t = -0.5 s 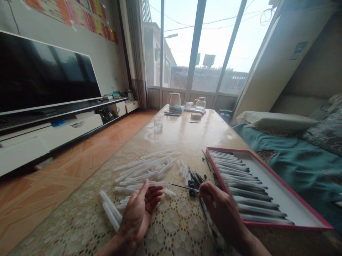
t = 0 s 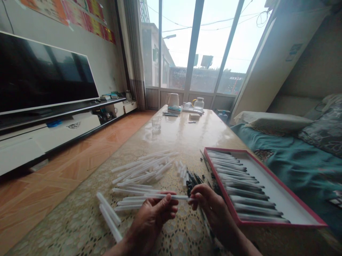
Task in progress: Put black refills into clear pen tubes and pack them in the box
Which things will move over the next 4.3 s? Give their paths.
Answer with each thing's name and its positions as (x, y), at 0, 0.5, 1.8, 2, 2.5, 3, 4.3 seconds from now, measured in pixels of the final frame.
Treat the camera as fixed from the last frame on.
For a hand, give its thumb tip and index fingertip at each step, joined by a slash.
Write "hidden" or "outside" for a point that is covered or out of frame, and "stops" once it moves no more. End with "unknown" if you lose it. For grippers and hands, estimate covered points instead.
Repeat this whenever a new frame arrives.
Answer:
right hand: (198, 194)/(194, 199) (193, 195)/(189, 197) (187, 200)/(187, 198) (187, 200)/(186, 198) (189, 197)/(188, 207) (187, 200)/(188, 206) (189, 200)/(190, 213)

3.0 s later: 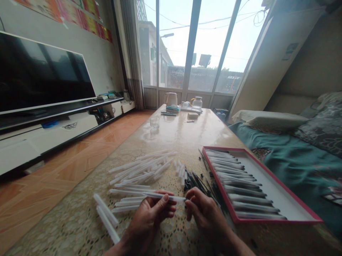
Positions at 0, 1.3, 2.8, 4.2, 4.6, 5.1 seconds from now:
clear pen tube: (166, 197) (167, 198) (197, 179) (188, 197) (186, 201) (183, 202)
left hand: (171, 196)/(173, 196) (172, 197)/(174, 196) (179, 204)/(181, 191) (169, 195)/(170, 194) (171, 198)/(172, 199) (173, 200)/(173, 201)
right hand: (186, 200)/(187, 206) (188, 199)/(189, 213) (203, 186)/(199, 189) (199, 205)/(198, 209) (200, 208)/(199, 211) (192, 207)/(194, 212)

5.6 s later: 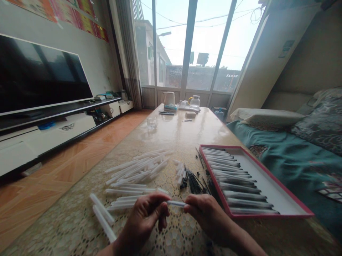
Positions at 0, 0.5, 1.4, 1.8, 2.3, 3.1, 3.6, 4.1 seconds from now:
clear pen tube: (178, 204) (185, 193) hidden hidden hidden hidden hidden hidden
clear pen tube: hidden hidden hidden hidden hidden (154, 170) (153, 189) (153, 189)
black pen refill: hidden hidden hidden hidden hidden (197, 182) (191, 188) (187, 194)
left hand: (170, 204)/(172, 203) (169, 198)/(171, 186) (159, 187)/(160, 185) (154, 186)/(156, 182) (159, 198)/(167, 188) (163, 167)/(163, 167) (157, 190)/(155, 190) (157, 189)/(154, 188)
right hand: (185, 206)/(190, 217) (196, 196)/(195, 201) (216, 173)/(213, 174) (195, 197)/(196, 197) (204, 193)/(202, 196) (202, 186)/(202, 189) (196, 190)/(197, 196) (192, 196)/(193, 201)

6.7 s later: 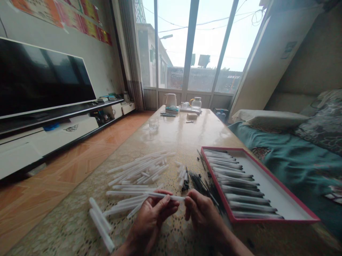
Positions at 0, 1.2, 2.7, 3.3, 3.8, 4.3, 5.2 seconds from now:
clear pen tube: (166, 197) (167, 197) (175, 201) (189, 186) (189, 186) (189, 188) (189, 197)
left hand: (171, 197)/(170, 195) (170, 196)/(170, 194) (176, 200)/(174, 198) (156, 180)/(159, 179) (157, 179)/(159, 179) unknown
right hand: (185, 196)/(188, 212) (186, 197)/(189, 213) (183, 206)/(180, 205) (194, 193)/(191, 197) (194, 193)/(192, 198) (194, 194)/(192, 198) (195, 202)/(196, 207)

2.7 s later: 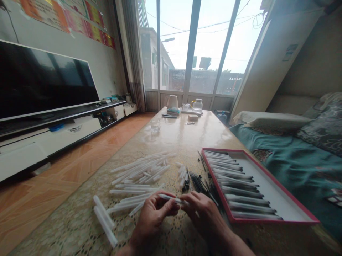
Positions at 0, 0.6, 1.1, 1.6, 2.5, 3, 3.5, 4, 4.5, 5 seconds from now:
clear pen tube: (175, 200) (189, 186) (189, 186) (189, 188) (189, 196) (183, 201) (181, 204) (193, 185) (228, 160) hidden
clear pen cap: hidden hidden hidden hidden (167, 192) (169, 197) (170, 200) hidden hidden hidden
left hand: (176, 199)/(174, 197) (158, 179)/(160, 179) (158, 179)/(160, 178) unknown
right hand: (184, 206)/(181, 204) (195, 193)/(192, 196) (194, 193)/(192, 197) (195, 194)/(192, 198) (195, 202)/(196, 207) (191, 207)/(193, 212) (187, 207)/(191, 215) (202, 191)/(200, 193) (233, 164)/(230, 164) (213, 168)/(210, 170)

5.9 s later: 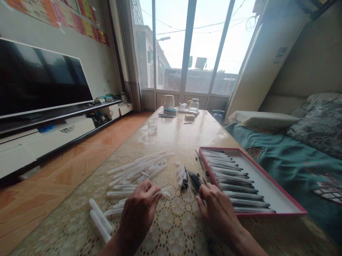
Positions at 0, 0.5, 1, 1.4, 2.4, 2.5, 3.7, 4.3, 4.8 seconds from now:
clear pen tube: (157, 193) (163, 198) (160, 193) (150, 187) (161, 188) (161, 189) (164, 191) (166, 193) (166, 195)
black pen refill: hidden hidden (202, 200) (186, 197) hidden hidden hidden hidden hidden
left hand: (159, 195)/(162, 194) (168, 193)/(168, 195) (164, 191)/(164, 189) (150, 186)/(152, 186) (159, 191)/(160, 188) (160, 191)/(161, 189) (164, 193)/(164, 191) (167, 194)/(167, 192) (168, 195)/(170, 194)
right hand: (202, 196)/(201, 199) (206, 205)/(203, 206) (204, 201)/(202, 203) (195, 202)/(198, 209) (196, 190)/(186, 182) (194, 192)/(184, 184) (189, 194)/(185, 198) (184, 197)/(186, 198) (187, 194)/(188, 206)

